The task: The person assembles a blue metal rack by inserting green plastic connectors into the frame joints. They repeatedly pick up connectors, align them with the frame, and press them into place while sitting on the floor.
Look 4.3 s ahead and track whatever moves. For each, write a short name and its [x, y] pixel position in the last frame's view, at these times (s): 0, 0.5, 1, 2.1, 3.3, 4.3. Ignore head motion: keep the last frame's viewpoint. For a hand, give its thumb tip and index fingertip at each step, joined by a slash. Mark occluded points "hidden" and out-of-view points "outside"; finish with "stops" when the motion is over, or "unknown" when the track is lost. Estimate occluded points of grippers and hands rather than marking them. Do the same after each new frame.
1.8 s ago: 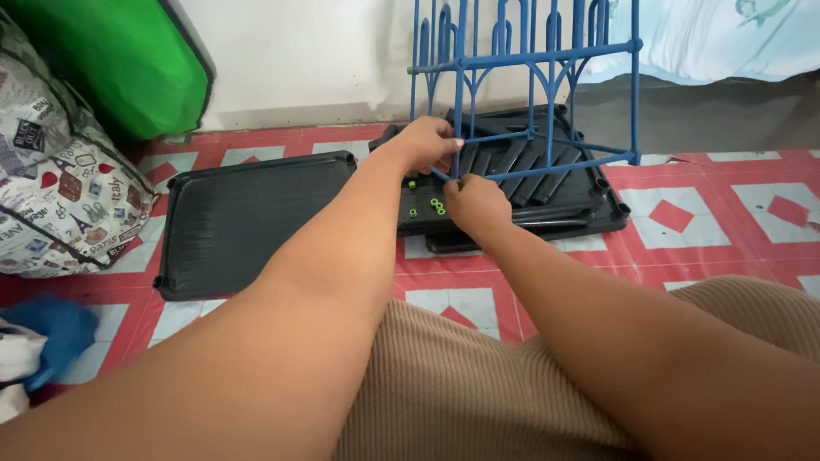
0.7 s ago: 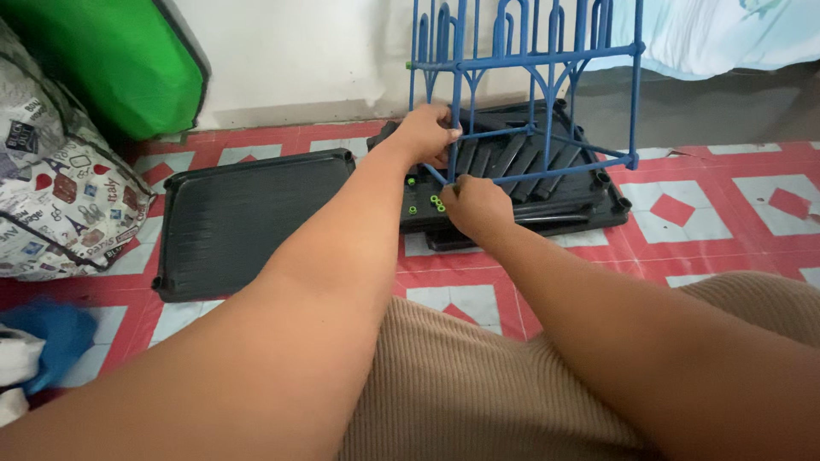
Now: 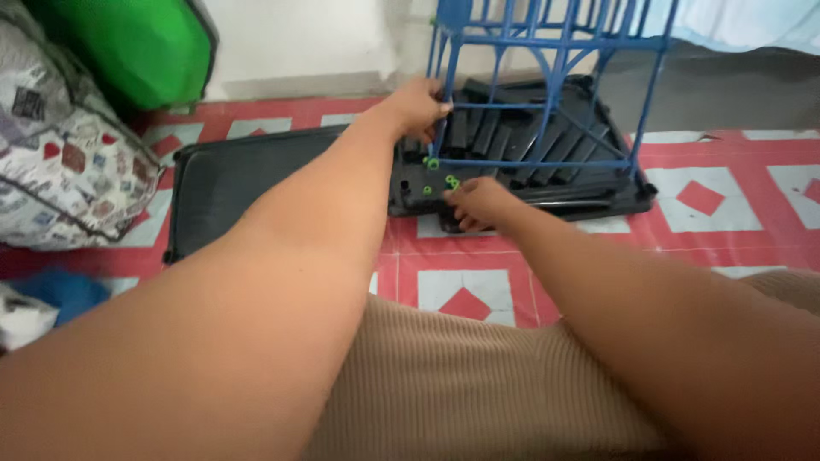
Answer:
blue rack frame: [545, 70] [530, 90] [510, 108] [529, 52] [541, 52] [537, 33]
green plastic connector: [433, 163] [425, 152] [426, 156] [415, 168] [449, 174] [538, 191]
green plastic connector: [455, 188] [455, 188] [448, 183] hidden [549, 63] [528, 49]
left hand: [451, 106]/[449, 107] [439, 93]/[440, 94] [441, 98]/[443, 104] [429, 109]/[431, 113] [458, 113]/[458, 69] [530, 129]/[524, 93]
right hand: [450, 193]/[454, 204] [475, 192]/[475, 195] [449, 195]/[464, 194] [623, 168]/[620, 167] [542, 65]/[533, 50] [523, 60]/[526, 38]

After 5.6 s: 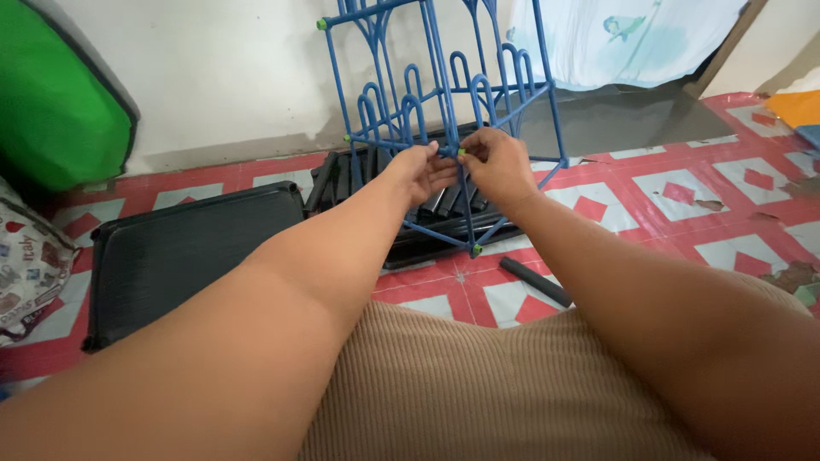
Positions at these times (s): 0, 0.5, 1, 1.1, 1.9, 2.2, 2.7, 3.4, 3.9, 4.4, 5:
right hand: [461, 156]/[464, 145] [475, 145]/[484, 160] [465, 149]/[466, 168] [463, 150]/[461, 167] [454, 146]/[464, 171] [461, 143]/[466, 171] [460, 155]/[462, 175] [459, 157]/[463, 173] [454, 152]/[454, 170] [449, 158]/[455, 171] [450, 163]/[462, 170]

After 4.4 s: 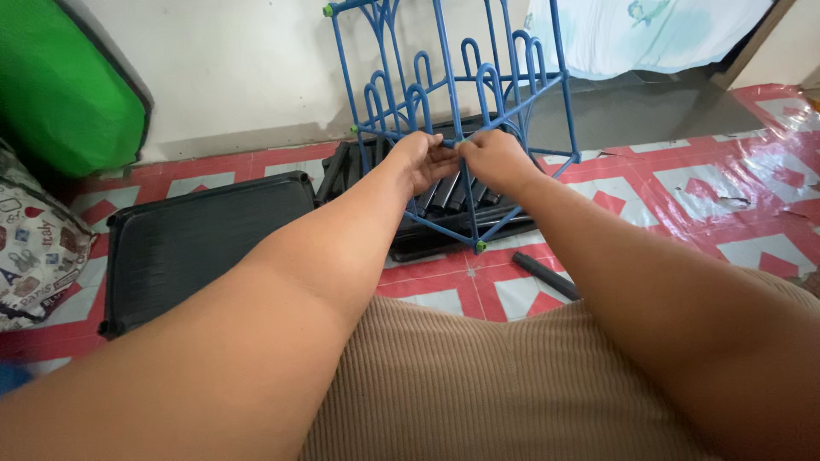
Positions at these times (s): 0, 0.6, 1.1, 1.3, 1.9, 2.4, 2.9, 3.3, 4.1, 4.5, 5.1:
green plastic connector: [480, 246] [479, 246] [478, 248] [477, 248] [474, 247] [475, 246] [474, 248] [475, 248] [467, 225] [423, 210] [371, 226]
green plastic connector: hidden hidden [461, 151] [461, 150] [458, 147] [456, 145] [456, 146] [454, 147] [440, 118] [386, 92] [337, 101]
left hand: [435, 136]/[447, 141] [434, 136]/[446, 141] [434, 137]/[446, 147] [435, 137]/[447, 146] [435, 140]/[445, 146] [433, 137]/[441, 142] [432, 138]/[442, 142] [432, 139]/[443, 143] [416, 115]/[434, 114] [370, 89]/[385, 96] [335, 95]/[340, 103]
right hand: [461, 145]/[467, 158] [462, 150]/[474, 157] [467, 142]/[468, 160] [464, 163]/[467, 163] [457, 150]/[460, 167] [456, 151]/[471, 155] [456, 150]/[468, 152] [457, 146]/[465, 154] [454, 185]/[469, 200] [457, 220]/[454, 227] [479, 196]/[473, 202]

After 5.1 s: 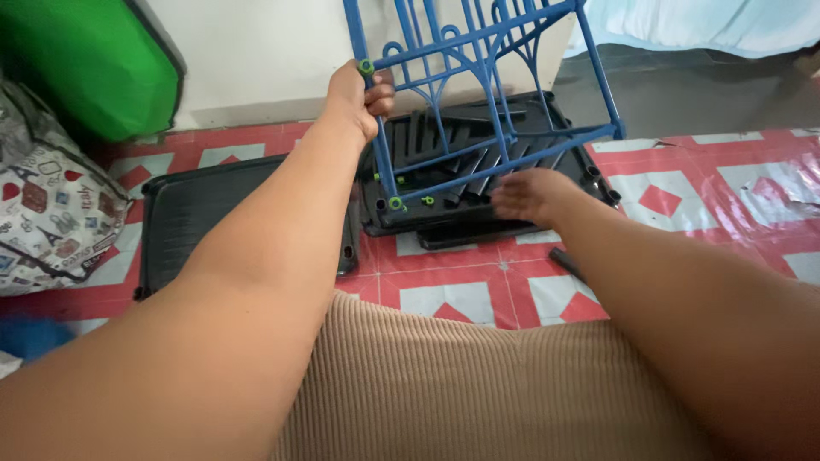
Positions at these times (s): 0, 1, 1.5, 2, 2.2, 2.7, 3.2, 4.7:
blue rack frame: [477, 79] [417, 90] [383, 86] [367, 91] [364, 91] [358, 96] [358, 107] [365, 117]
green plastic connector: [395, 202] [324, 215] [299, 208] [272, 202] [267, 200] [243, 180] [239, 179] [242, 189]
green plastic connector: [366, 67] [311, 99] [280, 86] [263, 91] [260, 90] [245, 72] [238, 72] [237, 82]
left hand: [364, 60]/[369, 70] [295, 90]/[313, 99] [361, 70]/[358, 73] [411, 77]/[430, 82] [409, 82]/[426, 85] [382, 77]/[399, 81] [372, 83]/[394, 86] [369, 92]/[386, 98]
right hand: [510, 177]/[503, 183] [532, 119]/[513, 131] [485, 127]/[475, 136] [469, 133]/[458, 140] [462, 138]/[452, 148] [483, 161]/[477, 166] [441, 217]/[439, 214] [457, 220]/[451, 217]

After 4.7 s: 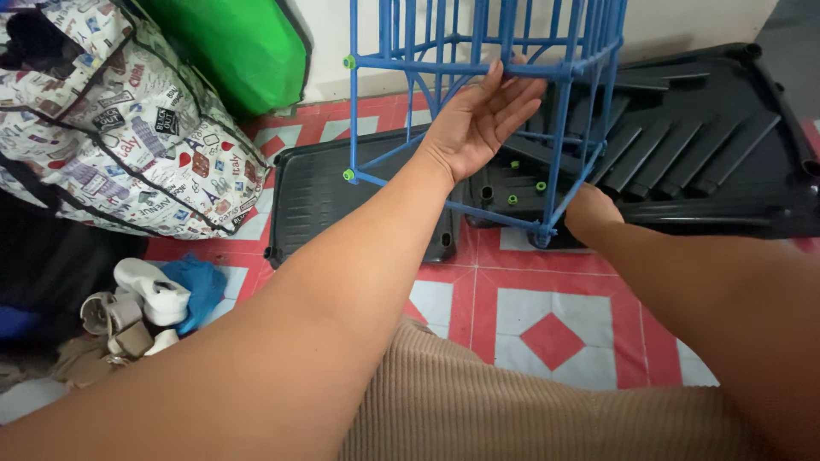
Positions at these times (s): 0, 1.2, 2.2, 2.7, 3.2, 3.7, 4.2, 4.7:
blue rack frame: [484, 96] [477, 70] [476, 74] [480, 72] [474, 74] [479, 67] stops
green plastic connector: [348, 175] [369, 200] [369, 206] [373, 206] [367, 203] [366, 197] [373, 201] [376, 205]
green plastic connector: [350, 61] [365, 93] [363, 98] [367, 98] [362, 95] [364, 84] [371, 87] [370, 90]
green plastic connector: hidden [598, 89] [606, 91] [610, 92] [599, 87] [603, 78] [618, 73] [621, 71]
left hand: [493, 65]/[513, 71] [517, 84]/[531, 90] [524, 84]/[541, 87] [528, 84]/[547, 89] [521, 81]/[539, 87] [522, 74]/[532, 82] [535, 71]/[545, 80] [538, 72]/[546, 79]
right hand: [573, 211]/[566, 206] [597, 95]/[595, 82] [600, 74]/[598, 110] [609, 78]/[613, 104] [603, 73]/[599, 106] [625, 52]/[605, 100] [619, 82]/[614, 82] [618, 74]/[618, 87]

